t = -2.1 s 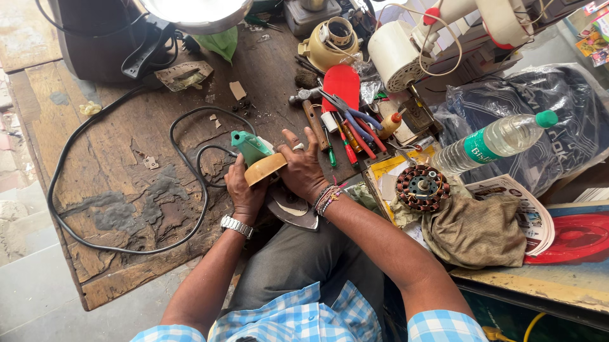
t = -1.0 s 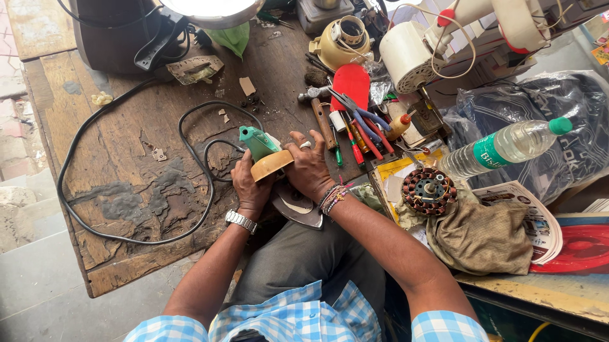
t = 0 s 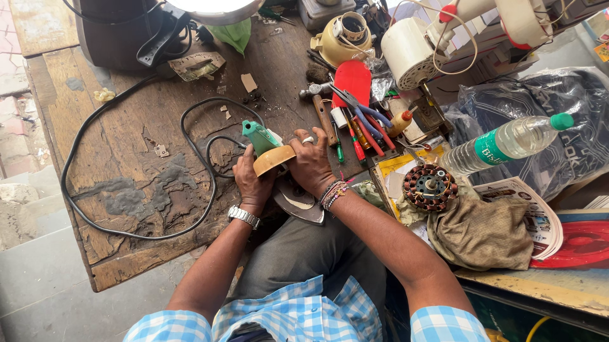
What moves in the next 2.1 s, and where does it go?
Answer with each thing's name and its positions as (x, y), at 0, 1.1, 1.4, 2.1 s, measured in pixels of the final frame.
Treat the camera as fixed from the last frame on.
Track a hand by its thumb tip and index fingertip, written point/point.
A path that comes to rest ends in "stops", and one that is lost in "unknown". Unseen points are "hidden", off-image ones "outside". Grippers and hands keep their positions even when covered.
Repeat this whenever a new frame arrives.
right hand: (290, 153)/(288, 151) (291, 156)/(287, 153) (289, 156)/(286, 152) (284, 164)/(284, 150)

